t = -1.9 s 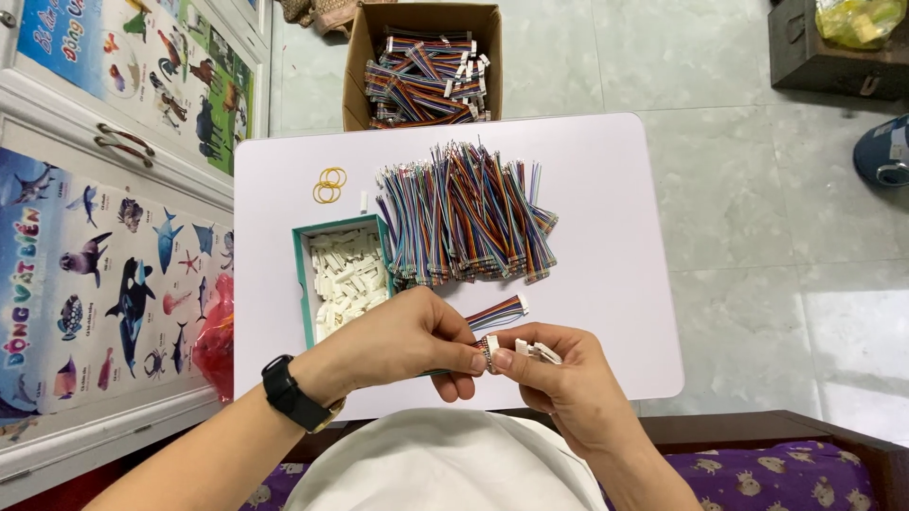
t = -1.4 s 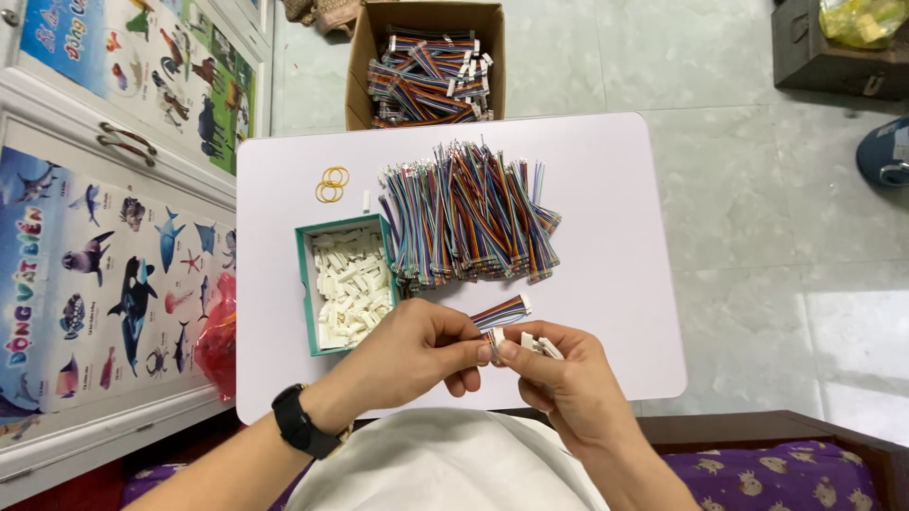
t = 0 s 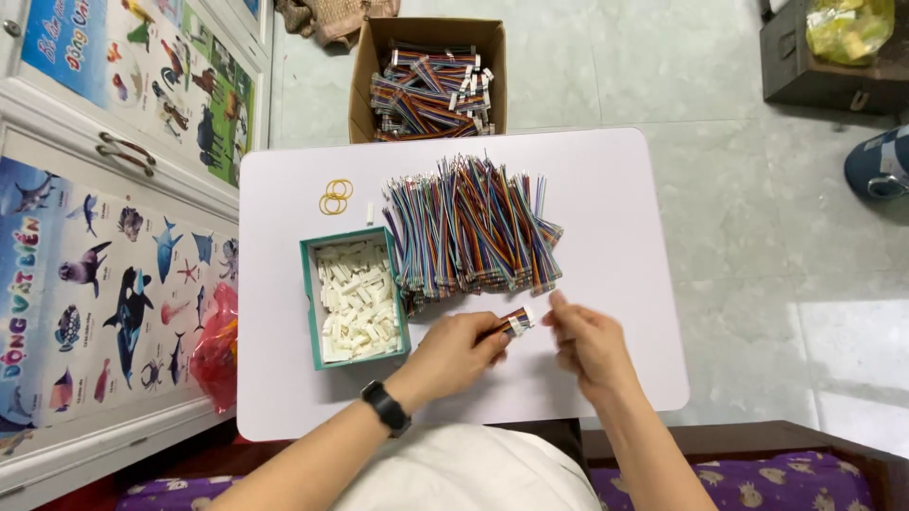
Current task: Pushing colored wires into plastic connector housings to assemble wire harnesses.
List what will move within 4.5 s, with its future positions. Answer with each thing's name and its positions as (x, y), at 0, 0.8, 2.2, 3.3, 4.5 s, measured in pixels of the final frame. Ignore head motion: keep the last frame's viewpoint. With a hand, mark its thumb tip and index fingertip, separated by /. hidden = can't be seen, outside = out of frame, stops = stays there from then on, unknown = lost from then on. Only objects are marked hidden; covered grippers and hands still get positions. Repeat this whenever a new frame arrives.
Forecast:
multicolored ribbon wire: hidden (502, 265) (477, 380) (477, 373) (453, 385)
left hand: (502, 341)/(506, 349) (522, 314)/(532, 307) (515, 336)/(527, 339) (508, 330)/(523, 325) (505, 325)/(522, 330)
right hand: (555, 296)/(547, 321) (514, 323)/(514, 336) (542, 298)/(524, 318) (544, 289)/(510, 302) (527, 293)/(505, 301)

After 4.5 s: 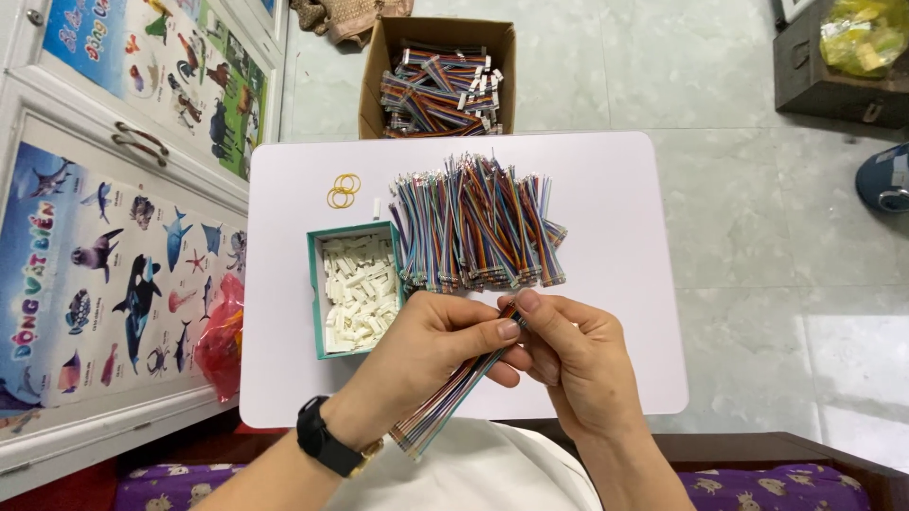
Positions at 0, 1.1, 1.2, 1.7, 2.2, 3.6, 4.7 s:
multicolored ribbon wire: (454, 389) (438, 408) (436, 408) (414, 397) stops
handful of white connector housings: hidden (543, 346) (545, 346) (552, 363) hidden (555, 365) (559, 367)
left hand: (508, 331)/(524, 336) (496, 384)/(507, 391) (492, 379)/(503, 384) (482, 381)/(484, 394) stops
right hand: (531, 300)/(508, 307) (514, 331)/(498, 332) (518, 332)/(496, 329) (519, 367)/(510, 354) (522, 373)/(509, 360) (514, 370)/(504, 360) (511, 379)/(505, 370)

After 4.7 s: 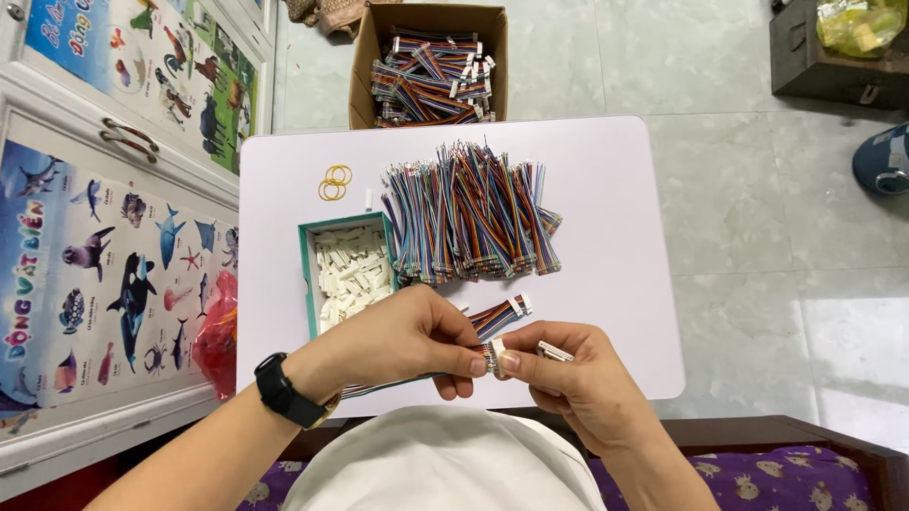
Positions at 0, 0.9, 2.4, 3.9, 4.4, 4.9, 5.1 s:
multicolored ribbon wire: (405, 379) (411, 378) (490, 320) hidden hidden hidden hidden
white connector housing: (497, 356) (496, 354) (517, 314) hidden hidden hidden hidden
multicolored ribbon wire: hidden hidden hidden (481, 377) (480, 378) (469, 370) (461, 369)
handful of white connector housings: (554, 352) (553, 353) hidden (570, 343) (561, 344) stops
left hand: (480, 371)/(477, 382) (483, 367)/(481, 378) (500, 327)/(502, 328) (519, 334)/(531, 339) (518, 334)/(530, 337) (511, 317)/(527, 322) (511, 318)/(529, 321)
right hand: (507, 366)/(500, 357) (502, 364)/(500, 353) (561, 279)/(559, 291) (542, 287)/(517, 306) (524, 295)/(508, 304) (538, 285)/(514, 298) (532, 288)/(518, 301)

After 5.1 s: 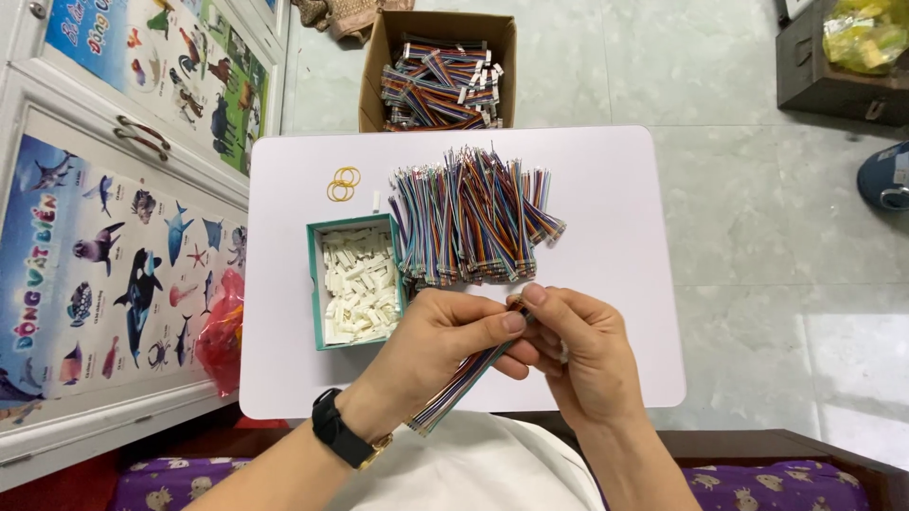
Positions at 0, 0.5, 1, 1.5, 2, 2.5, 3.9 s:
multicolored ribbon wire: (463, 373) (433, 371) (440, 380) (425, 398) (417, 390) (417, 381) (478, 344)
handful of white connector housings: (557, 349) (526, 345) (531, 359) hidden hidden hidden (550, 359)
left hand: (514, 324)/(532, 327) (481, 330)/(496, 339) (486, 353)/(501, 365) (483, 376)/(492, 388) (484, 381)/(486, 393) (488, 372)/(484, 386) (494, 359)/(487, 381)
right hand: (535, 295)/(521, 307) (526, 314)/(502, 298) (528, 301)/(496, 322) (507, 360)/(485, 346) (523, 367)/(507, 358) (526, 364)/(510, 352) (510, 357)/(506, 348)

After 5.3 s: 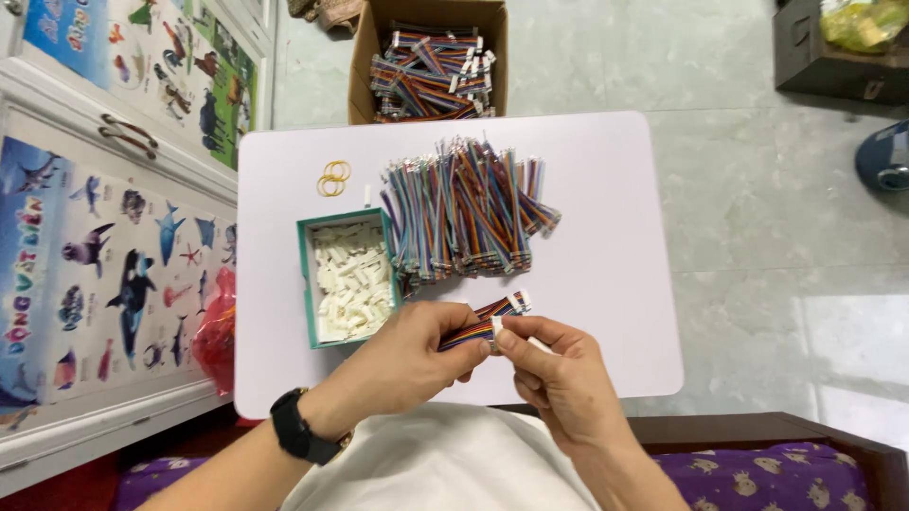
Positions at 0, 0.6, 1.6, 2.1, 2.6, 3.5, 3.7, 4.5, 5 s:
white connector housing: (497, 332) (497, 339) (521, 324) hidden hidden hidden hidden hidden hidden
multicolored ribbon wire: hidden hidden (504, 207) (484, 276) (482, 367) (467, 384) (462, 387) (454, 390) (452, 383)
left hand: (486, 349)/(476, 364) (482, 338)/(481, 362) (490, 286)/(493, 276) (490, 254)/(503, 263) (520, 319)/(534, 321) (509, 332)/(519, 342) (510, 335)/(522, 342) (509, 340)/(511, 355) (500, 330)/(515, 341)
right hand: (505, 341)/(503, 327) (502, 347)/(501, 339) (537, 247)/(535, 249) (498, 333)/(501, 343) (555, 270)/(523, 284) (541, 276)/(502, 301) (520, 289)/(501, 296) (517, 297)/(497, 303) (529, 284)/(501, 297)

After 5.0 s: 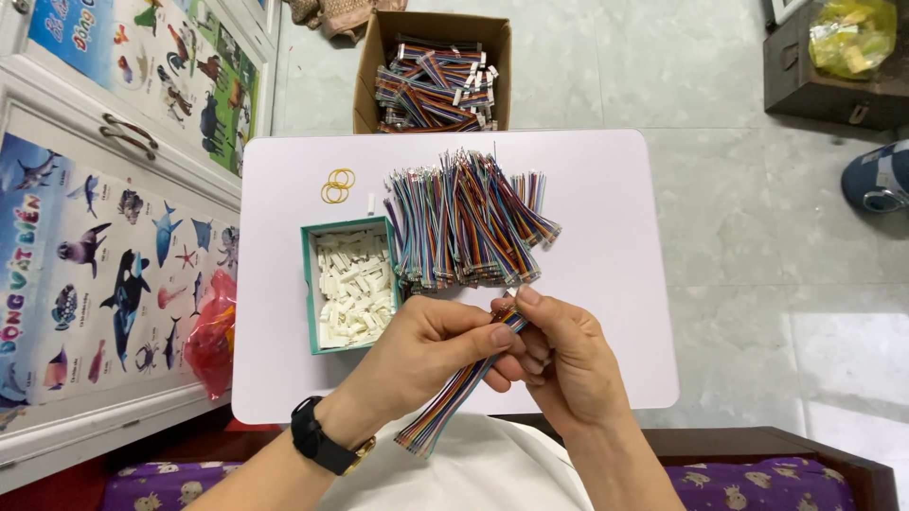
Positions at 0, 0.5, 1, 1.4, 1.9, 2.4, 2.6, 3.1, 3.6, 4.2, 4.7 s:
multicolored ribbon wire: (454, 389) (437, 379) (429, 391) (423, 389) (406, 390) (407, 385) (408, 385) (409, 383) (417, 388) (463, 345) (470, 341)
white connector housing: hidden hidden hidden hidden (499, 372) (505, 372) (503, 365) (499, 357) (504, 350) (501, 344) (494, 334)
handful of white connector housings: hidden hidden (523, 369) (526, 350) hidden hidden hidden (550, 358) (550, 358) (545, 350) hidden
left hand: (504, 338)/(518, 349) (494, 323)/(504, 336) (490, 351)/(504, 361) (480, 352)/(493, 361) (475, 389)/(471, 402) (482, 387)/(477, 399) (481, 384)/(479, 396) (481, 375)/(474, 385) (492, 362)/(495, 383) (477, 355)/(464, 377) (476, 348)/(466, 372)
right hand: (532, 293)/(503, 305) (544, 286)/(492, 295) (512, 336)/(489, 322) (505, 359)/(499, 342) (512, 373)/(507, 362) (522, 372)/(510, 361) (518, 364)/(502, 352) (505, 364)/(499, 352) (512, 362)/(505, 349) (509, 357)/(507, 342) (507, 332)/(511, 327)

